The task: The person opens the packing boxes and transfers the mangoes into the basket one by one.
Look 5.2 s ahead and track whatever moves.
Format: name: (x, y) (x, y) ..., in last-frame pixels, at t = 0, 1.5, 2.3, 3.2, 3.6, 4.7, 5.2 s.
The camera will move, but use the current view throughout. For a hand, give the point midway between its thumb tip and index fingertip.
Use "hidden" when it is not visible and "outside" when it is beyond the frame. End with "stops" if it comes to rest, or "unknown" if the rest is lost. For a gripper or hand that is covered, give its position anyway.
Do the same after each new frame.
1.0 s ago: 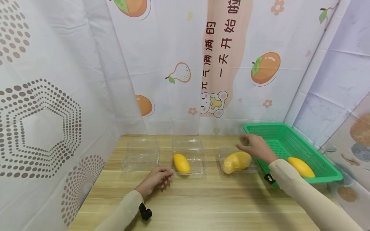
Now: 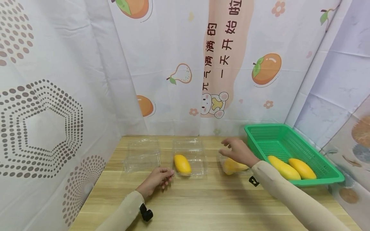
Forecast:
right hand: (220, 149) (199, 159) (189, 162) (181, 166) (181, 167) (182, 167) (183, 170)

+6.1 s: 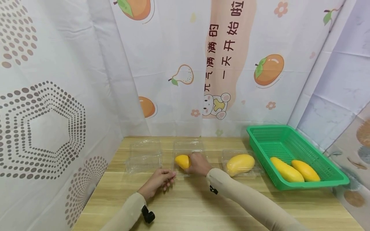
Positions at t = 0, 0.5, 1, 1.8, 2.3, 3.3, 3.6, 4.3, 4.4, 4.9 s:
small yellow mango: (184, 162) (186, 160) (190, 157) (195, 154) (199, 153) (209, 148) (214, 147) (222, 144) (224, 143) (229, 142)
right hand: (185, 168) (187, 166) (191, 162) (196, 159) (200, 157) (210, 154) (214, 153) (223, 150) (224, 149) (229, 148)

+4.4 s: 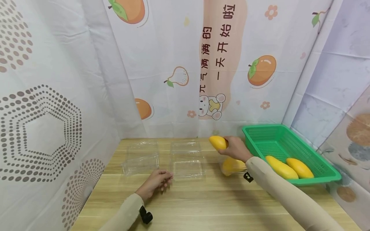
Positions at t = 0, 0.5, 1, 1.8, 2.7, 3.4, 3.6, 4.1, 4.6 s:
small yellow mango: (219, 143) (224, 141) (228, 139) (239, 138) (252, 138) (261, 138) (264, 138) (268, 139) (271, 142)
right hand: (220, 148) (224, 147) (229, 145) (239, 145) (252, 145) (261, 145) (264, 146) (269, 148) (273, 150)

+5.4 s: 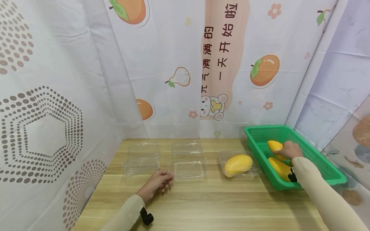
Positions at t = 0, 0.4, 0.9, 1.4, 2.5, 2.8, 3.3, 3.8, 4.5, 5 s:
small yellow mango: (276, 148) (277, 149) (277, 151) (277, 154) (279, 156) stops
left hand: (172, 179) (172, 179) (172, 179) (172, 180) (172, 179) (172, 179) (172, 179) (173, 178) (181, 182) (194, 184)

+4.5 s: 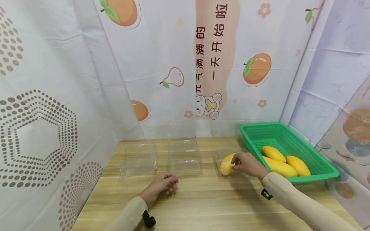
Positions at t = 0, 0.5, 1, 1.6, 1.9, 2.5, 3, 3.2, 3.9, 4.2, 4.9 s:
left hand: (176, 182) (190, 183) (203, 184) (212, 179) (214, 179) (217, 178) (219, 177) (220, 177) (219, 176) stops
right hand: (231, 168) (227, 170) (223, 171) (221, 173) (221, 174) (221, 175) (220, 176) (220, 175) (220, 174) (220, 173) (218, 169)

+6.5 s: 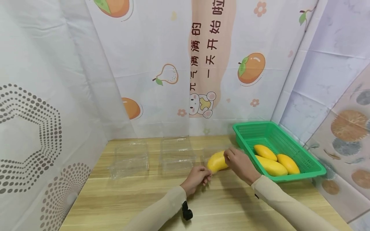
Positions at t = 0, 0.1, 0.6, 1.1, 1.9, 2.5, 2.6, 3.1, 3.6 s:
right hand: (225, 159) (226, 154) (221, 140) (218, 134) (217, 140) (218, 147) (218, 148) (220, 158) (224, 163)

